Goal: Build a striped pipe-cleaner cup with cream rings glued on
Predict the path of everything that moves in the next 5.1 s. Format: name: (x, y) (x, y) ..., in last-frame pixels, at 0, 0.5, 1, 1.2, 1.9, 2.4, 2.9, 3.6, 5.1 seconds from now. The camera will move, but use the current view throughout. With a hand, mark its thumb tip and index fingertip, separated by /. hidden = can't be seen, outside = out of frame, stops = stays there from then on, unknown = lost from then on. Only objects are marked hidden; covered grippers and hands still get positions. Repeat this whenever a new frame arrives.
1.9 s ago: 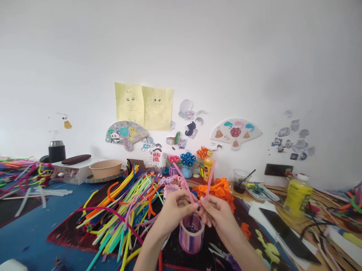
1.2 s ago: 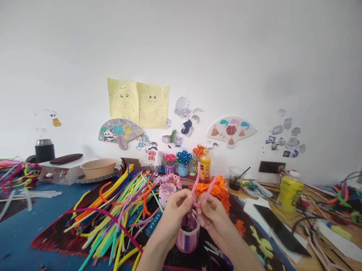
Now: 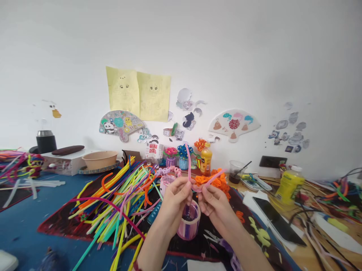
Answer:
pink pipe cleaner: (196, 188) (205, 186) (211, 185) (212, 184) (209, 183) (207, 183) (205, 183) (206, 184) (210, 189)
left hand: (194, 184)/(194, 185) (201, 191)/(201, 196) (199, 187)/(198, 194) (200, 185)/(198, 194) (192, 182)/(192, 188) (190, 182)/(190, 189) (189, 181)/(189, 188) (191, 183)/(189, 191) (212, 198)/(208, 191)
right hand: (202, 187)/(197, 193) (206, 187)/(202, 194) (212, 181)/(207, 185) (215, 179)/(208, 181) (224, 175)/(216, 175) (226, 174)/(222, 179) (225, 175)/(221, 175) (224, 176)/(221, 180) (214, 180)/(208, 185)

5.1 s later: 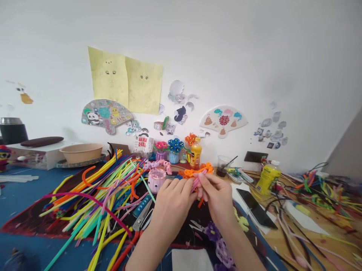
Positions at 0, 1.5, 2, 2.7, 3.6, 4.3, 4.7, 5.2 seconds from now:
pink pipe cleaner: (196, 182) (199, 183) (198, 183) (199, 182) (200, 181) (204, 181) stops
left hand: (198, 191)/(195, 184) (196, 189)/(195, 181) (188, 192)/(189, 201) (181, 190)/(186, 194) (180, 189)/(184, 189) (185, 190)/(187, 194) (184, 192)/(187, 199) (186, 191)/(186, 200)
right hand: (200, 173)/(195, 178) (203, 174)/(197, 179) (207, 173)/(202, 179) (213, 171)/(209, 171) (219, 169)/(216, 169) (224, 167)/(220, 170) stops

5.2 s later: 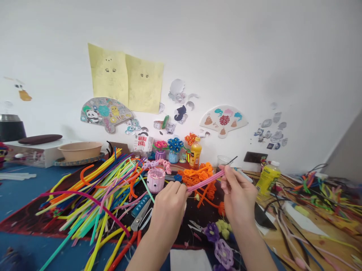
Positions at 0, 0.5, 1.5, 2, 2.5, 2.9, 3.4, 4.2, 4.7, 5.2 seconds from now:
left hand: (185, 191)/(185, 200) (188, 192)/(187, 203) (189, 185)/(191, 186) (190, 189)/(194, 194) (189, 186)/(192, 192) (193, 197)/(193, 201) (191, 190)/(193, 199) (185, 183)/(189, 195) (194, 188)/(194, 199) (191, 187)/(191, 188)
right hand: (225, 167)/(222, 171) (226, 167)/(224, 171) (228, 167)/(227, 167) (229, 167)/(228, 168) (226, 167)/(224, 168) (224, 167)/(221, 170) (223, 168)/(221, 171) (223, 167)/(220, 172) (225, 167)/(223, 170) (199, 177)/(199, 185)

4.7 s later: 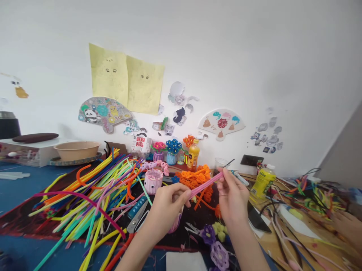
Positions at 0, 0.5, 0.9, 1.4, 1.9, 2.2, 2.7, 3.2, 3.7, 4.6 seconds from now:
pink pipe cleaner: (205, 185) (203, 181) (203, 181) (205, 180) (203, 184) (199, 190) (207, 196) (205, 204) (209, 215) (194, 187)
left hand: (192, 190)/(192, 200) (189, 189)/(189, 189) (185, 190)/(190, 191) (184, 190)/(189, 189) (188, 190)/(195, 184) (194, 199)/(206, 203) (205, 218)/(213, 223) (207, 218)/(214, 212) (211, 219)/(219, 218) (198, 194)/(192, 205)
right hand: (222, 169)/(220, 172) (197, 179)/(197, 187) (198, 178)/(196, 186) (199, 179)/(198, 186) (202, 177)/(201, 183) (198, 182)/(195, 190) (207, 173)/(204, 177) (205, 178)/(206, 186) (200, 181)/(202, 191) (193, 182)/(190, 187)

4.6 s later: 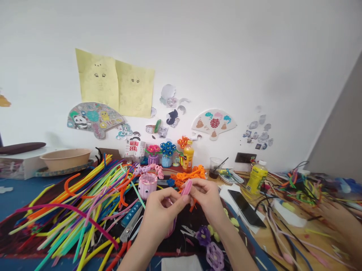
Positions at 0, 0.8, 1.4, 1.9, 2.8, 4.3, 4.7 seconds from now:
pink pipe cleaner: (186, 190) (185, 190) (186, 188) (186, 189) (175, 188) (167, 186) (166, 187)
left hand: (190, 197)/(185, 208) (191, 197)/(184, 209) (190, 194)/(185, 209) (192, 197)/(185, 210) (173, 184)/(169, 193) (169, 179)/(168, 195) (164, 176)/(163, 193)
right hand: (185, 185)/(182, 190) (186, 188)/(182, 189) (187, 184)/(185, 187) (186, 186)/(184, 190) (190, 185)/(191, 189) (179, 194)/(182, 209) (181, 195)/(180, 202)

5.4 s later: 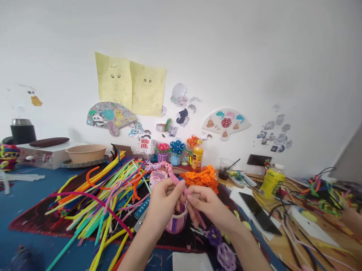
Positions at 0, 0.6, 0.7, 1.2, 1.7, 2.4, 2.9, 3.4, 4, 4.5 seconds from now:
pink pipe cleaner: (184, 190) (184, 191) (185, 192) (183, 191) (191, 200) (197, 184) (201, 178) (196, 182) (193, 185) (192, 186)
left hand: (190, 181)/(182, 197) (185, 176)/(180, 195) (184, 176)/(180, 194) (178, 174)/(174, 187) (185, 178)/(180, 194) (159, 167)/(158, 169) (133, 222)/(137, 226) (109, 257)/(123, 250) (91, 257)/(99, 259) outside/(120, 259)
right hand: (188, 195)/(184, 206) (191, 193)/(196, 213) (191, 196)/(194, 215) (193, 200)/(199, 218) (188, 206)/(190, 219) (195, 184)/(207, 203) (199, 180)/(200, 196) (194, 185)/(194, 201) (191, 188)/(192, 205) (189, 190)/(192, 207)

